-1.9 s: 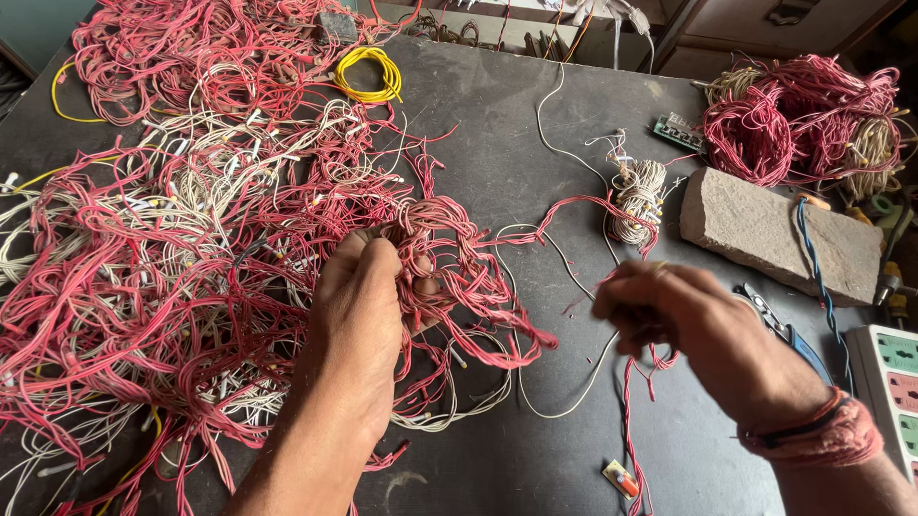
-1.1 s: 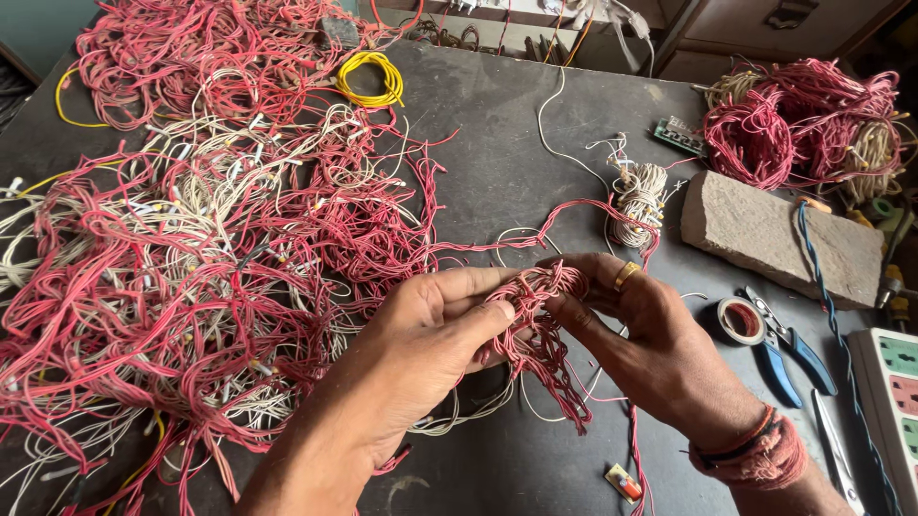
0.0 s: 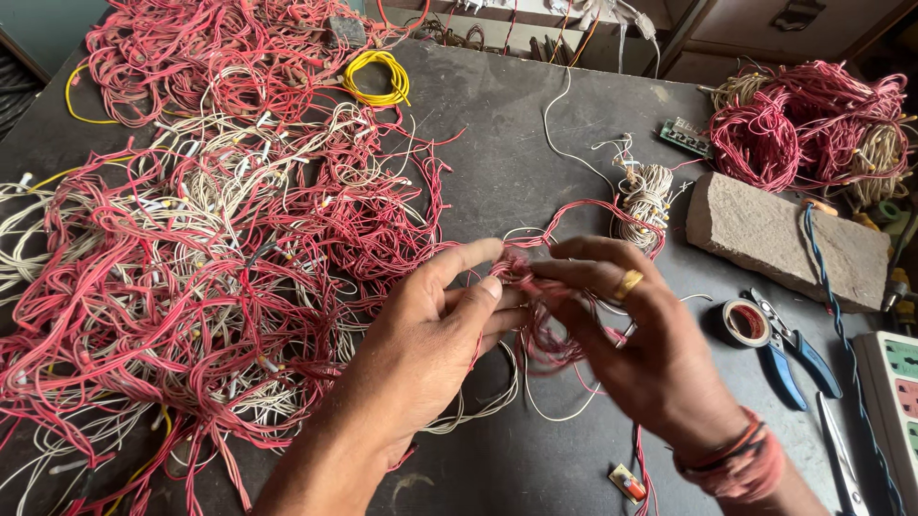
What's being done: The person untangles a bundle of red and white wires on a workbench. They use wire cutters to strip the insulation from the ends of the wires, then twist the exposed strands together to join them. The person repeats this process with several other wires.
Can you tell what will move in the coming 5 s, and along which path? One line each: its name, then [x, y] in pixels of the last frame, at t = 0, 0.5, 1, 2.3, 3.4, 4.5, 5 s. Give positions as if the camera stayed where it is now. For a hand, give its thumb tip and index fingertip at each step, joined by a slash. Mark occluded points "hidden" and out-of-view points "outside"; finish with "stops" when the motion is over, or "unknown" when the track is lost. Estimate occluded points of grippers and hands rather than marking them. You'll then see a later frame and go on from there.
tangled bunch of twisted red wire: [539, 304] [550, 340] [530, 335] [515, 337] [523, 328] [516, 333] [533, 348]
left hand: [487, 287]/[498, 253] [518, 315]/[497, 287] [510, 313]/[507, 280] [517, 331]/[513, 308] [522, 339]/[502, 317] [505, 293]/[499, 290] [506, 295]/[508, 333]
right hand: [547, 312]/[540, 264] [562, 299]/[539, 310] [561, 322]/[551, 288] [557, 353]/[537, 329] [577, 301]/[560, 287] [580, 315]/[553, 291] [593, 294]/[569, 291]

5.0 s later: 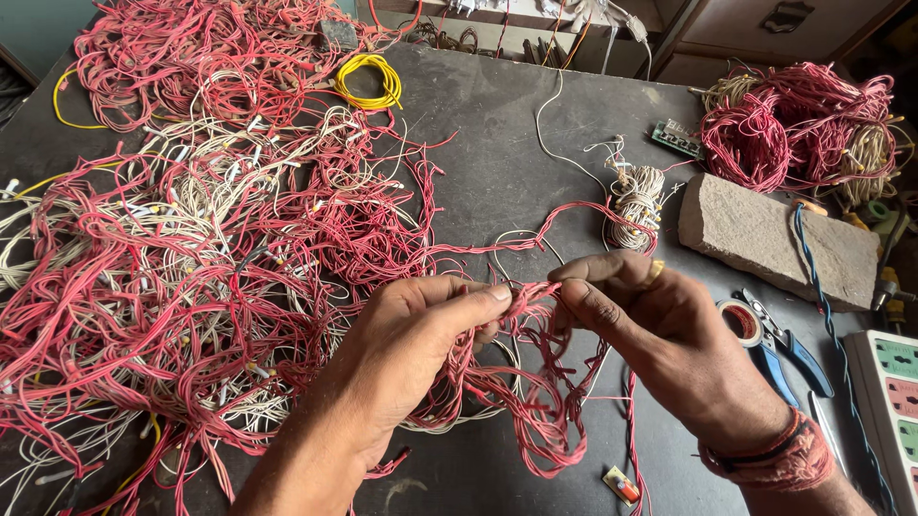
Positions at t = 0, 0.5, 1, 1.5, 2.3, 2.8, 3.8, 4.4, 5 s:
tangled bunch of twisted red wire: [528, 351] [512, 341] [517, 343] [530, 319] [536, 306] [534, 324] [516, 288] [531, 288] [515, 292]
left hand: [499, 298]/[502, 336] [518, 327]/[530, 319] [523, 310]/[511, 301] [507, 318]/[497, 295] [509, 328]/[513, 320] [517, 327]/[516, 326] [520, 313]/[495, 312] [524, 303]/[511, 329] [522, 302]/[507, 308]
right hand: [586, 296]/[563, 293] [562, 351]/[548, 325] [566, 322]/[551, 310] [561, 323]/[560, 306] [557, 344]/[540, 322] [568, 327]/[539, 318] [558, 330]/[543, 305] [542, 331]/[539, 303] [553, 327]/[552, 289]

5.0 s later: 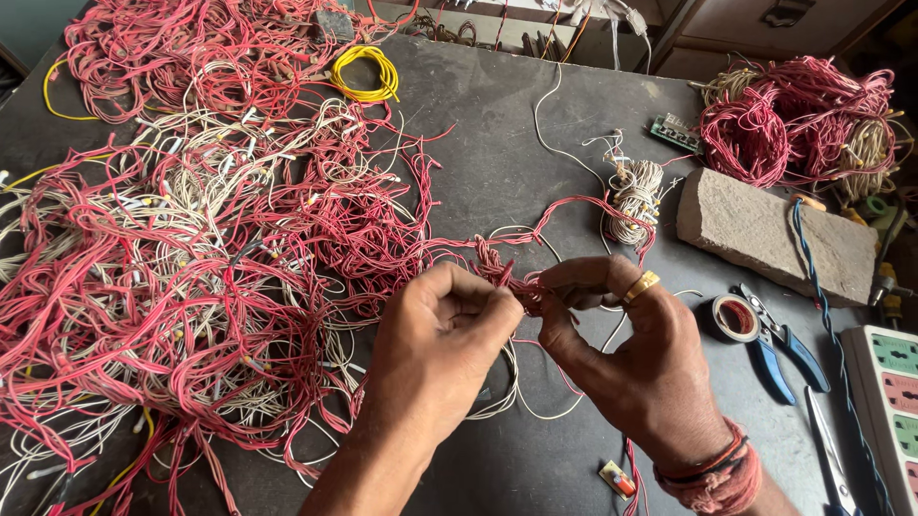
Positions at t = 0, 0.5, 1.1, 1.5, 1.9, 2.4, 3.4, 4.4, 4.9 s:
tangled bunch of twisted red wire: [512, 287] [508, 298] [511, 297] [537, 312] [542, 312] [523, 288] [521, 286] [553, 326] [557, 298]
left hand: [519, 296]/[504, 303] [476, 270]/[489, 289] [508, 290]/[477, 296] [534, 317]/[543, 302] [540, 319]/[553, 290] [512, 295]/[489, 293] [567, 330]/[499, 310] [524, 295]/[552, 305] [536, 316]/[530, 257]
right hand: [549, 321]/[549, 283] [538, 342]/[532, 312] [552, 304]/[530, 289] [574, 287]/[570, 270] [562, 297]/[568, 259] [536, 317]/[549, 242] [556, 281]/[533, 281] [555, 327]/[540, 315] [555, 321]/[514, 284]

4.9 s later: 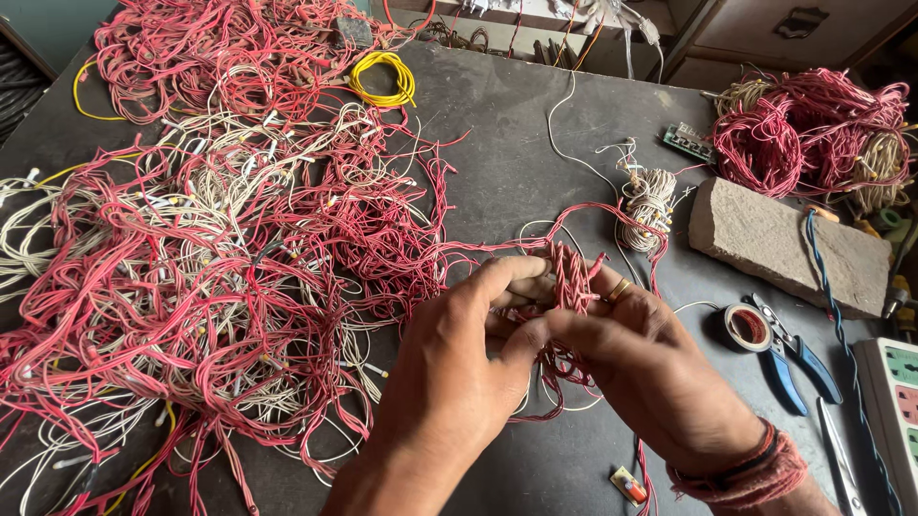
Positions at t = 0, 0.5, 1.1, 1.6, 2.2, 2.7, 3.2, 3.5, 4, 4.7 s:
tangled bunch of twisted red wire: [568, 304] [551, 309] [515, 274] [548, 284] [603, 268] [572, 279] [609, 296] [605, 288] [609, 297] [595, 314]
left hand: [547, 322]/[542, 262] [483, 253]/[492, 247] [418, 196]/[438, 177] [532, 360]/[492, 357] [252, 169]/[300, 217] [517, 322]/[492, 358] [418, 249]/[386, 300] [458, 247]/[428, 198] [531, 315]/[470, 336] [451, 231]/[412, 184]
right hand: [566, 327]/[525, 289] [599, 282]/[580, 279] [571, 309]/[595, 230] [751, 207]/[726, 199] outside [613, 280]/[580, 259] [568, 344]/[586, 344] [560, 339]/[553, 310] [535, 352]/[541, 313] [571, 331]/[553, 310]

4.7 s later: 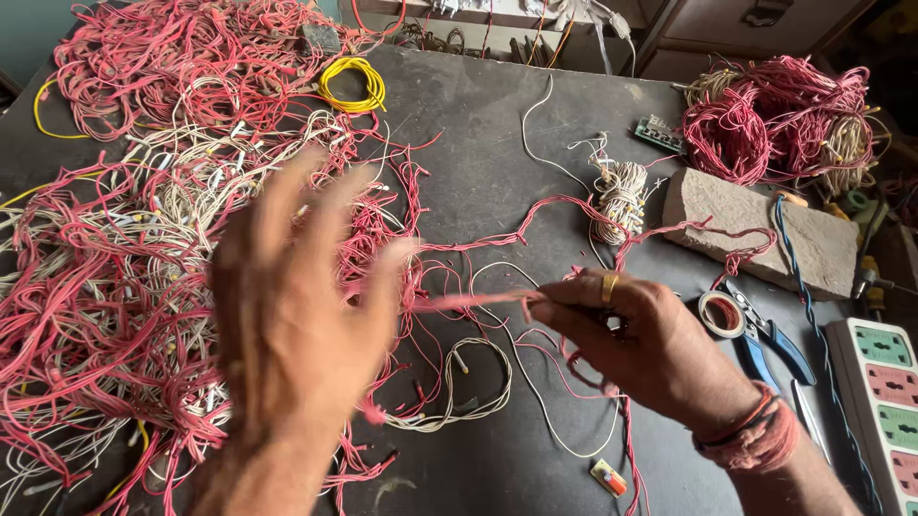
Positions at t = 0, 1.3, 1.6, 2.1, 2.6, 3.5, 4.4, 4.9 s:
tangled bunch of twisted red wire: [574, 308] [580, 282] [557, 316] [555, 279] [552, 293] [570, 280] [543, 360] [513, 346]
left hand: [421, 234]/[379, 189] [198, 216]/[190, 222] [411, 273]/[415, 281] [298, 204]/[322, 224] [241, 231]/[218, 230] [302, 182]/[310, 265] [491, 316]/[468, 319] [482, 280]/[503, 289]
right hand: [551, 326]/[533, 307] [849, 231]/[863, 209] [561, 284]/[549, 250] [555, 318]/[577, 332] [582, 307]/[573, 294] [564, 301]/[571, 286] [594, 287]/[575, 269] [558, 338]/[523, 311]

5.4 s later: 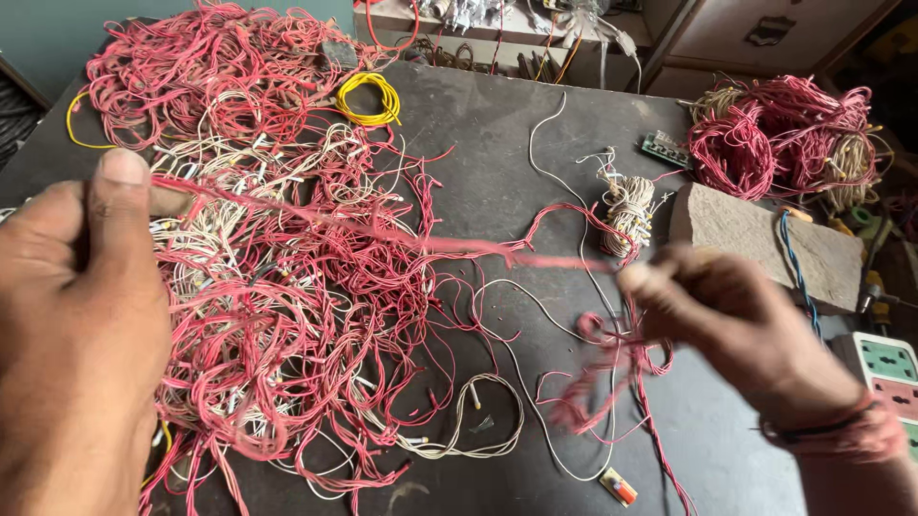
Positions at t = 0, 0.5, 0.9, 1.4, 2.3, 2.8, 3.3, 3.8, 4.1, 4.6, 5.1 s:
tangled bunch of twisted red wire: [595, 315] [633, 307] [642, 301] [617, 362] [612, 337] [556, 325] [549, 326] [547, 328] [547, 321] [548, 326] [546, 313]
left hand: [128, 166]/[184, 208] [330, 269]/[295, 279] [315, 278]/[290, 280] [453, 314]/[454, 282] [512, 348]/[489, 347] [521, 337]/[499, 333] [525, 331]/[515, 310] [526, 339]/[519, 319] [518, 337]/[514, 320] [531, 326]/[527, 326] [550, 327]/[534, 325]
right hand: [625, 284]/[631, 311] [675, 308]/[676, 305] [681, 306]/[696, 310] [603, 319]/[585, 318] [598, 319]/[591, 281] [552, 341]/[522, 332] [545, 345]/[521, 349] [534, 356]/[518, 360] [548, 354]/[527, 320] [575, 309]/[550, 311] [570, 300]/[553, 302]

